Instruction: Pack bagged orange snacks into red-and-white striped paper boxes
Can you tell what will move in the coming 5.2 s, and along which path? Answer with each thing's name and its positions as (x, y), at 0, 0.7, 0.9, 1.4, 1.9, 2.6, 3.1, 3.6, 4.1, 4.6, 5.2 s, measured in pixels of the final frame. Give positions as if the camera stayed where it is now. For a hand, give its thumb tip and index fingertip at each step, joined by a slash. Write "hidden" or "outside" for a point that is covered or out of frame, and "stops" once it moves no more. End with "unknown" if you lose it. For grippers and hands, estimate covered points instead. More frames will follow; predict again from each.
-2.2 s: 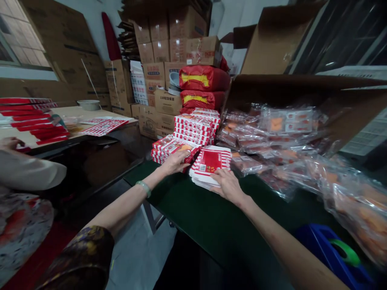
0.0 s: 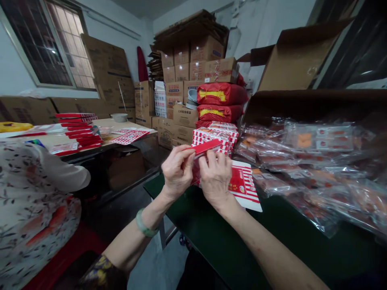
red-and-white striped paper box: (197, 151) (191, 127) (191, 141) (191, 156) stops
red-and-white striped paper box: (239, 181) (239, 181) (239, 181) (237, 177) (269, 185) (347, 254) (340, 247) (313, 241) (302, 246) (333, 277) (343, 289)
left hand: (192, 156)/(196, 155) (191, 133)/(194, 130) (205, 146)/(206, 144) (228, 205)/(230, 186) (247, 196)/(241, 184) (295, 255)/(301, 236) (320, 240)/(300, 212) (292, 228)/(281, 216) (298, 234)/(284, 218) (306, 272)/(282, 222) (280, 218)/(277, 218)
right hand: (203, 159)/(202, 160) (199, 175)/(199, 169) (196, 171)/(197, 168) (252, 187)/(259, 189) (280, 224)/(274, 223) (344, 261)/(335, 259) (385, 256)/outside (312, 239)/(325, 235) (322, 249)/(340, 240) (356, 280)/(375, 264) outside

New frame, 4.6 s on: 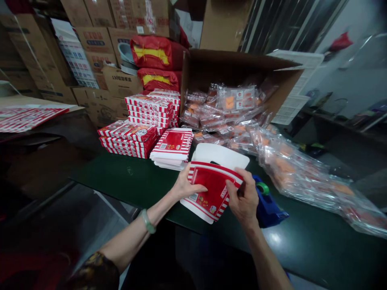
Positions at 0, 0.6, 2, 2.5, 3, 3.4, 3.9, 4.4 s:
red-and-white striped paper box: (212, 185) (200, 188) (198, 190) (225, 187) (234, 192) (237, 192) (198, 182) (190, 186)
left hand: (207, 190)/(201, 166) (188, 161)/(189, 163) (188, 166)/(195, 168) (201, 173)/(194, 170) (205, 174)/(200, 168) (205, 173)/(200, 167) (205, 175)/(202, 171) (207, 186)/(208, 188)
right hand: (229, 183)/(235, 170) (235, 175)/(243, 161) (231, 188)/(223, 173) (276, 187)/(273, 187) (283, 208)/(284, 207) (284, 221)/(292, 226) (229, 185)/(230, 196) (217, 169)/(205, 193)

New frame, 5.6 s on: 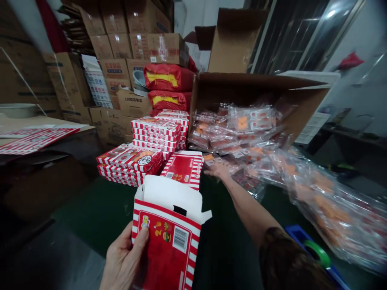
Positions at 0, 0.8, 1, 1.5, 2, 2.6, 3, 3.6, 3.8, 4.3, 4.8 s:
red-and-white striped paper box: (166, 242) (226, 258) (230, 269) (230, 273) (228, 262) outside (231, 253) (223, 248) (220, 247) (214, 260) (211, 260)
clear bag of orange snacks: (221, 164) outside (350, 179) (297, 166) (318, 177) (310, 225) (319, 187) (253, 187) (224, 207) hidden hidden
left hand: (146, 228)/(147, 223) (211, 233)/(207, 225) (218, 243)/(213, 232) (210, 238)/(206, 234) (212, 234)/(208, 225) (204, 246)/(199, 235) (204, 227)/(199, 222) (198, 227)/(197, 221) (189, 223)/(195, 217) (194, 211)/(190, 211) (189, 216)/(186, 202)
right hand: (206, 170)/(216, 160) outside (361, 239)/(346, 206) (305, 234)/(277, 204) (325, 249)/(340, 246) (315, 286)/outside (320, 261)/outside (310, 175)/(300, 127) (241, 204)/(232, 201) (232, 228)/(205, 210) (226, 232)/(200, 232)

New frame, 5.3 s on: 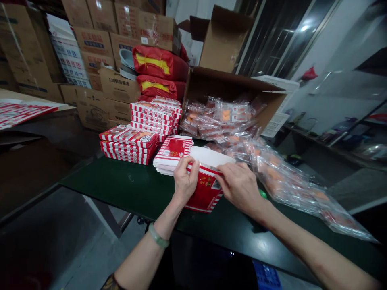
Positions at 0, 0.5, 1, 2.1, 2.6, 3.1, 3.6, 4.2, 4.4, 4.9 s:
red-and-white striped paper box: (204, 185) (210, 187) (214, 191) (217, 196) (217, 195) (217, 196) (218, 193) (223, 193) stops
left hand: (196, 163)/(196, 163) (197, 165)/(195, 167) (195, 168)/(195, 169) (207, 172)/(204, 173) (211, 175)/(207, 179) (210, 190)/(217, 181) (215, 187)/(215, 180) (212, 184)/(208, 178) stops
right hand: (217, 174)/(216, 174) (241, 181)/(250, 172) (236, 182)/(230, 181) (237, 180)/(233, 181) (239, 185)/(235, 184) (235, 190)/(239, 176) (234, 188)/(233, 179) (280, 203)/(280, 204) (280, 213)/(284, 216) (280, 205)/(281, 209)

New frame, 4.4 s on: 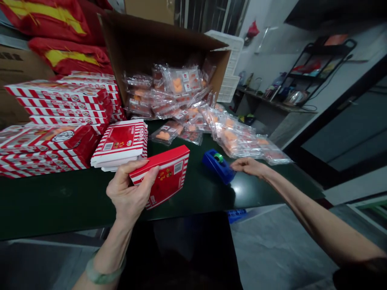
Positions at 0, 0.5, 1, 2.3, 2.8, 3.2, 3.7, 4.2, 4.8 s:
red-and-white striped paper box: (162, 176) (164, 176) (166, 174) (165, 184) outside (25, 134) stops
red-and-white striped paper box: (122, 139) (122, 139) (122, 139) (122, 139) (122, 139) (122, 144) (160, 176) (169, 172) (164, 156)
left hand: (154, 169)/(145, 164) (155, 170)/(145, 163) (154, 168)/(146, 163) (113, 239)/(125, 220) outside/(5, 133) (104, 165)/(94, 146) (122, 202)/(135, 190) (147, 198)/(143, 164) (156, 165)/(153, 151)
right hand: (231, 169)/(234, 170) (231, 162)/(232, 165) (219, 175)/(223, 180) unknown

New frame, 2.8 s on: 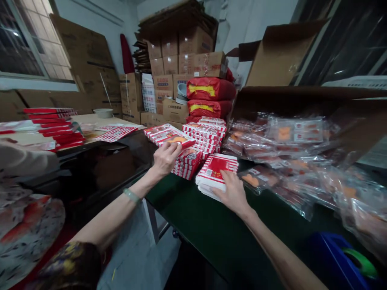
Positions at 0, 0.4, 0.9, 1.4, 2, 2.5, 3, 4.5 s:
red-and-white striped paper box: (169, 137) (179, 146) stops
red-and-white striped paper box: (218, 168) (218, 172) (251, 228) (276, 237) (269, 211) (261, 220) (262, 226) (259, 237)
left hand: (178, 151)/(182, 148) (209, 186)/(207, 168) (229, 239)/(244, 236) (269, 264)/(259, 214) (281, 228)/(268, 203) (266, 225)/(257, 208) (258, 217)/(242, 185) (257, 200)/(258, 198)
right hand: (213, 185)/(220, 171) (214, 193)/(215, 183) (259, 198)/(261, 199) (312, 226)/(326, 226) (313, 235)/(331, 209) (289, 229)/(295, 220) (292, 239)/(302, 223) (307, 230)/(286, 218)

